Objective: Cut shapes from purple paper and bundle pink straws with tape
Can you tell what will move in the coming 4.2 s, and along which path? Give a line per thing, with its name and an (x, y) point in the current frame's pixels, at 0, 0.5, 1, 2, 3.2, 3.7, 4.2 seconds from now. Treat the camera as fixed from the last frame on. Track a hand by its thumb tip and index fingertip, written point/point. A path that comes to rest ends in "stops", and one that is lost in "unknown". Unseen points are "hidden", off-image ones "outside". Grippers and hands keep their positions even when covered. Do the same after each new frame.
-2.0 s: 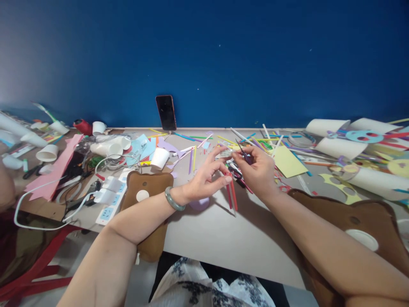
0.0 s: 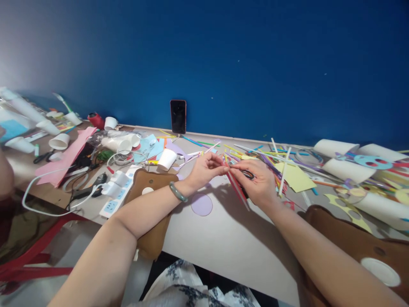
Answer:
bundle of pink straws: (237, 185) (232, 183) (226, 187) (214, 170) (214, 159) (219, 159) (214, 154)
left hand: (232, 168)/(221, 164) (233, 168)/(225, 165) (231, 164)/(225, 169) (219, 153)/(212, 157) (222, 158)/(215, 162) (226, 161)/(220, 161) (221, 154)/(216, 152)
right hand: (231, 169)/(231, 169) (231, 170)/(229, 169) (228, 168)/(226, 172) (212, 182)/(216, 185) (240, 169)/(236, 176) unknown

